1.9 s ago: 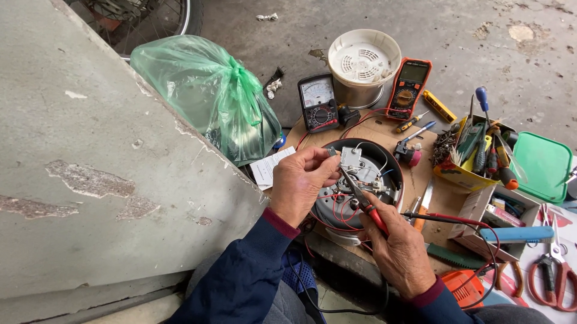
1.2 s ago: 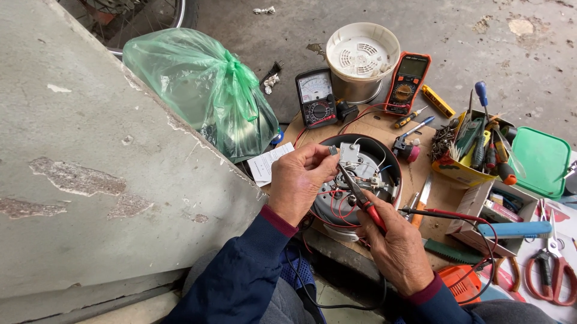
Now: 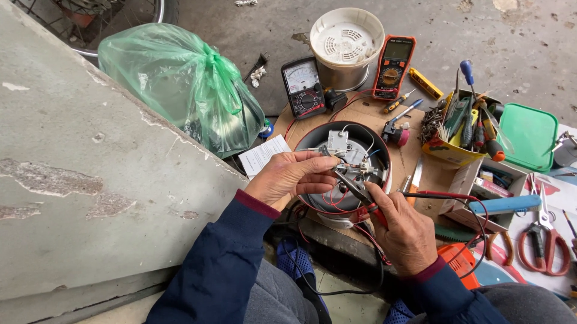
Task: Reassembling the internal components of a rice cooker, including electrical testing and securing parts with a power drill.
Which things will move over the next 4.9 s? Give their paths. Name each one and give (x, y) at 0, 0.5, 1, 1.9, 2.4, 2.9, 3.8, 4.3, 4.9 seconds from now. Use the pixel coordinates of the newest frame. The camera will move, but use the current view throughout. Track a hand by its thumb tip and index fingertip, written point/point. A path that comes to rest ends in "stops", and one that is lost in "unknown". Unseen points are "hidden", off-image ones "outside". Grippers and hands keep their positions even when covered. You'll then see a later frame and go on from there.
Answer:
red-handled needle-nose pliers: (367, 200) (370, 201) (368, 205) (430, 180) (406, 210) (392, 206) (372, 225) stops
small metal clip on white wire: (338, 164) (342, 165) (326, 151) (310, 138) (316, 145) hidden hidden hidden hidden
left hand: (327, 163)/(332, 161) (327, 167)/(334, 164) (322, 162)/(333, 160) (315, 147)/(316, 145) (318, 153)/(311, 151) (320, 153)/(319, 150) (316, 155)/(319, 156) (316, 163)/(318, 161) (329, 168)/(326, 167)
right hand: (377, 211)/(370, 181) (385, 210)/(373, 181) (378, 211)/(379, 177) (411, 189)/(417, 177) (398, 220)/(397, 220) (386, 216)/(389, 212) (323, 142)/(323, 131) (368, 180)/(385, 159) (395, 161)/(401, 146)

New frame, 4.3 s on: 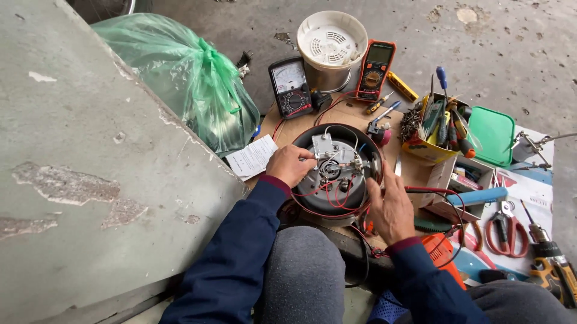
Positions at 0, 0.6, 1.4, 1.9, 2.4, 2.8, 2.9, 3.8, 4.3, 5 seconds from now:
left hand: (312, 163)/(314, 161) (329, 169)/(323, 167) (321, 170)/(320, 169) (322, 174)/(319, 170) (324, 176)/(320, 174) (324, 177)/(317, 173) (322, 176)/(315, 173) (317, 172)/(312, 168) stops
right hand: (368, 180)/(382, 160) (393, 162)/(397, 147) (322, 166)/(321, 166) (322, 169)/(320, 169) (323, 169)/(321, 172) (333, 164)/(328, 162) (352, 169)/(347, 165) (338, 206)/(330, 199) (336, 207)/(331, 201) (327, 207)/(325, 201)

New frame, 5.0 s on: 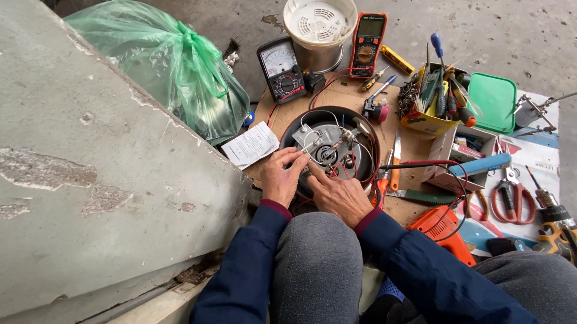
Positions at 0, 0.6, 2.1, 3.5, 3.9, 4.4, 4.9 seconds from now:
left hand: (310, 156)/(303, 153) (309, 155)/(302, 152) (332, 141)/(334, 145) (324, 143)/(328, 147) stops
right hand: (321, 192)/(318, 186) (321, 188)/(316, 178) (356, 162)/(347, 165) (349, 163)/(342, 167) (346, 163)/(339, 165) stops

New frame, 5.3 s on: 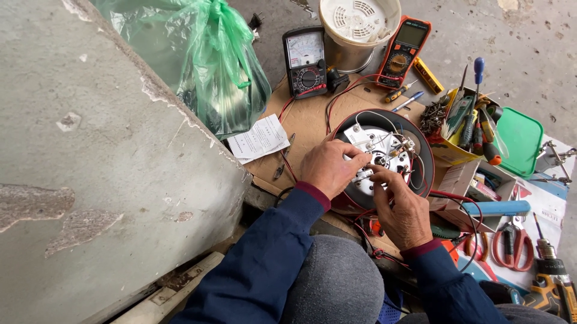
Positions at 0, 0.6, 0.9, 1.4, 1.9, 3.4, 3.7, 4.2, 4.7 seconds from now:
left hand: (363, 159)/(359, 161) (368, 155)/(362, 155) (372, 153)/(364, 152) (375, 153)/(365, 152) (376, 155)/(367, 152) (370, 152)/(363, 151) (370, 154)/(360, 153) (363, 151)/(352, 152) (353, 145)/(344, 146)
right hand: (377, 185)/(372, 181) (383, 177)/(386, 169) (387, 157)/(385, 152) (388, 151)/(383, 141) (382, 153)/(379, 147) (383, 150)/(378, 146) (383, 152)/(377, 145) outside (555, 304)/(541, 305)

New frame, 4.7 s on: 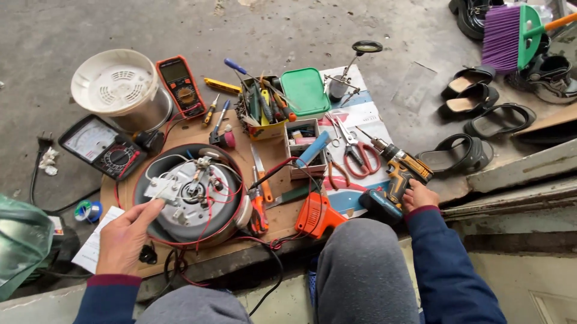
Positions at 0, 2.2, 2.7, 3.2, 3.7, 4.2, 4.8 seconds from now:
yellow and black cordless drill: (403, 171) hidden hidden (276, 150) (274, 151) (274, 151) (262, 153)
left hand: (156, 205)/(158, 207) (161, 204)/(170, 203) (165, 203)/(173, 202) stops

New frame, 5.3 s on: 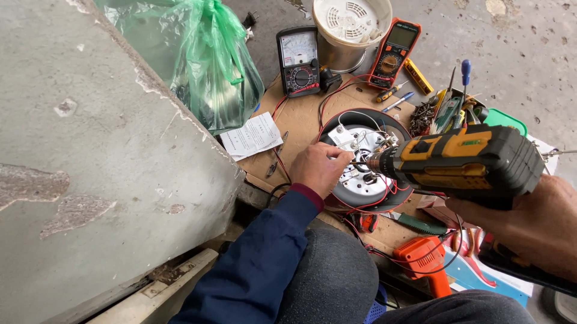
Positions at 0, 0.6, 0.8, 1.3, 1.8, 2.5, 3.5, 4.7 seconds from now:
yellow and black cordless drill: (469, 169) (457, 132) (447, 123) (440, 117) (434, 108) (439, 104) (429, 118) (409, 118)
left hand: (349, 155)/(342, 160) (350, 154)/(346, 158) (353, 155)/(347, 157) (348, 153)/(344, 157) (344, 151)/(339, 157) (341, 147)/(340, 152) (343, 159)/(330, 160) (305, 185)/(295, 179)
right hand: (458, 212)/(466, 193) (450, 178)/(439, 155) (446, 172)/(421, 148) (436, 172)/(425, 158) (431, 168)/(425, 155) (436, 161)/(419, 138) (469, 166)/(436, 150) (457, 158)/(429, 145)

